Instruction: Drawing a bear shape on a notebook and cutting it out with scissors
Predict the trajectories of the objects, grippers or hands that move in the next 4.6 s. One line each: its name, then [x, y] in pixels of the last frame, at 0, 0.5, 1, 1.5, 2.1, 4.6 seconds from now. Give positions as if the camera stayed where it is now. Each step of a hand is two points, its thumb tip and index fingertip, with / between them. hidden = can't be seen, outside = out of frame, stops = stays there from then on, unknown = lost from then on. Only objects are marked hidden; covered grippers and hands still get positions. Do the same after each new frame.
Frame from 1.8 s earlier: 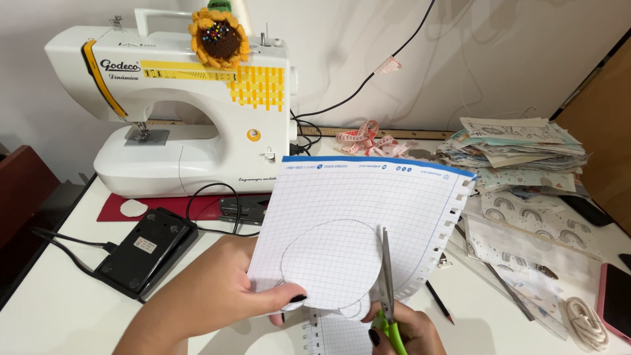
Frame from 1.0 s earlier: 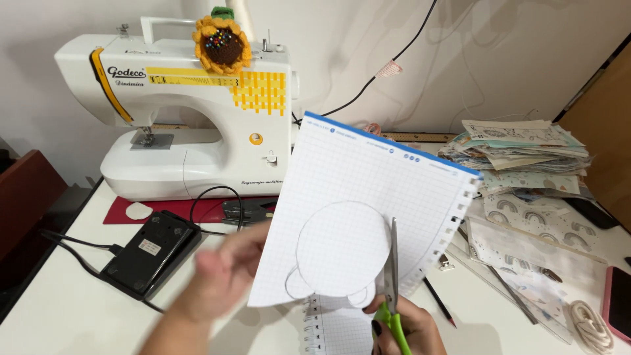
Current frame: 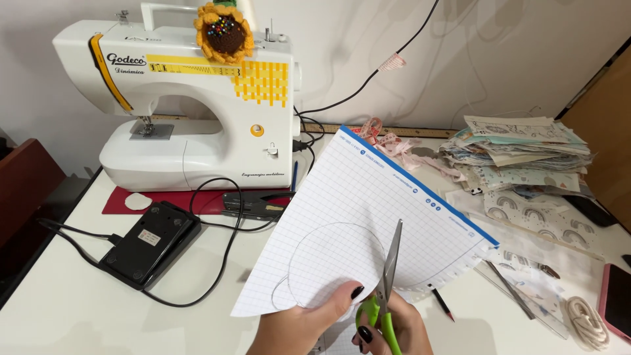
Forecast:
green-handled scissors: [383, 296] [382, 297] [381, 299] [379, 299] [377, 300] [423, 316]
graph paper with bear head drawing: [355, 242] [356, 243] [356, 240] [350, 242] [346, 246] [311, 212]
left hand: [352, 288]/[332, 250] [348, 289]/[334, 253] [343, 287]/[323, 242] [337, 288]/[320, 226] [327, 290]/[324, 234] [283, 225]/[283, 189]
right hand: [358, 320]/[352, 300] [361, 318]/[354, 311] [369, 324]/[357, 317] [370, 331]/[358, 322] [366, 330]/[356, 326] [438, 327]/[394, 332]

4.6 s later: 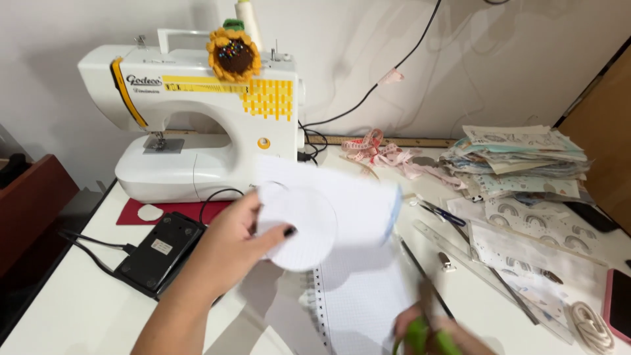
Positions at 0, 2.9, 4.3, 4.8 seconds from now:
green-handled scissors: [426, 320] [359, 295] [375, 304] [374, 307]
graph paper with bear head drawing: [315, 219] [330, 252] [345, 274] [347, 273]
left hand: [289, 232]/[289, 197] [329, 275]/[318, 257] [350, 300]/[328, 302] [349, 301]/[326, 300]
right hand: [441, 330]/[398, 337] [348, 327]/[332, 306] [365, 302]/[348, 317] [353, 339]/[348, 315]

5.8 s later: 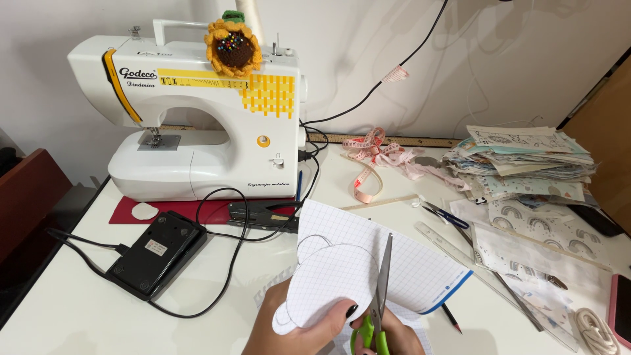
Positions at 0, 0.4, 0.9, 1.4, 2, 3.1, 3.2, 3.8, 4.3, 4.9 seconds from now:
green-handled scissors: [377, 310] [377, 311] [377, 311] [376, 312] [376, 312] [374, 313] [374, 313] [374, 315] [376, 313] [388, 316]
graph paper with bear head drawing: [350, 272] [348, 271] [346, 268] [343, 269] [337, 268] [329, 269] [329, 268] [326, 266] [332, 266] [345, 289]
left hand: [343, 304]/[330, 295] [341, 307]/[330, 285] [338, 303]/[328, 290] [332, 306]/[319, 297] [328, 304]/[329, 274] [315, 301]/[318, 278] [316, 301]/[315, 286] [312, 299]/[313, 277] [330, 286]/[308, 241] [343, 313]/[327, 266]

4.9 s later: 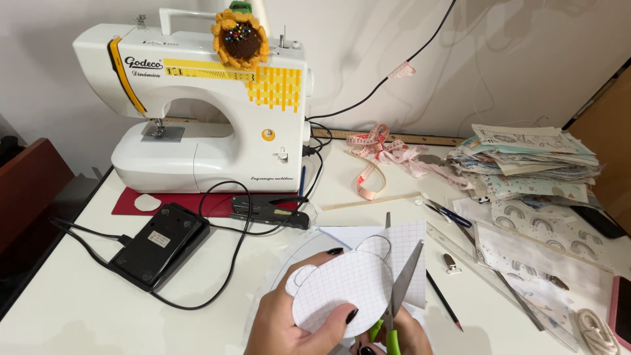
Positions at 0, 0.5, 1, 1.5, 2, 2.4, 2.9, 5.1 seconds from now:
green-handled scissors: [390, 314] [387, 315] [384, 313] [382, 312] [382, 313] [386, 309] [399, 304] hidden
graph paper with bear head drawing: [350, 286] [345, 285] [340, 288] [335, 287] [332, 287] [334, 277] [349, 293] [374, 308]
left hand: [347, 310]/[332, 262] [343, 309]/[336, 257] [335, 311]/[339, 256] [330, 308]/[336, 255] [323, 308]/[341, 254] [328, 293]/[337, 234] [344, 306]/[343, 259] [377, 328]/[368, 279]
right hand: [358, 340]/[358, 314] [361, 340]/[361, 329] [365, 339]/[364, 331] [365, 346]/[364, 335] [366, 347]/[369, 338] [371, 343]/[367, 333] [382, 302]/[374, 317] unknown

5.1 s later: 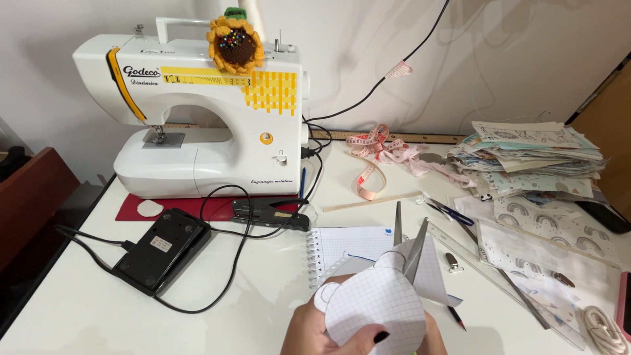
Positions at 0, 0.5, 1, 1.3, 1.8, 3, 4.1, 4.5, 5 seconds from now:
green-handled scissors: hidden hidden [412, 281] [411, 285] [408, 295] [405, 299] [396, 295] [389, 295] [385, 294]
graph paper with bear head drawing: [375, 309] [371, 308] [366, 307] [361, 303] [354, 296] [341, 279] [328, 247] [325, 236] [325, 227]
left hand: [378, 328]/[369, 279] [373, 330]/[363, 284] [366, 325]/[358, 274] [358, 320]/[352, 280] [347, 309]/[336, 260] [327, 288]/[321, 248] [312, 247]/[306, 217] [308, 231]/[305, 202] [310, 220]/[309, 188]

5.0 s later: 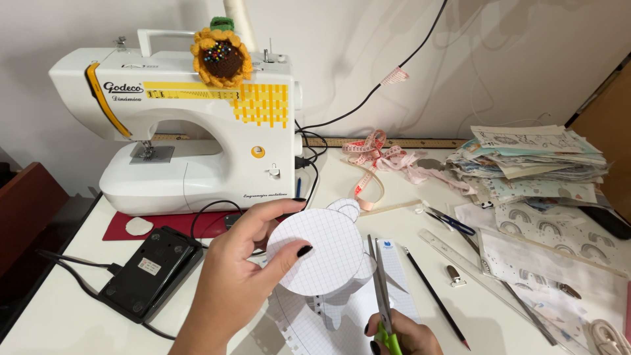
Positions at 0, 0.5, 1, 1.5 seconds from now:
green-handled scissors: [384, 311] [381, 309] [378, 306] [394, 298]
graph paper with bear head drawing: [317, 250] [321, 245] [318, 239] [311, 231]
left hand: [302, 244]/[299, 209] [309, 239]/[312, 203] [308, 233]/[313, 197] [299, 226]/[305, 196]
right hand: [372, 345]/[369, 338] [380, 343]/[371, 341] [377, 341]/[371, 341] [387, 326]/[375, 320]

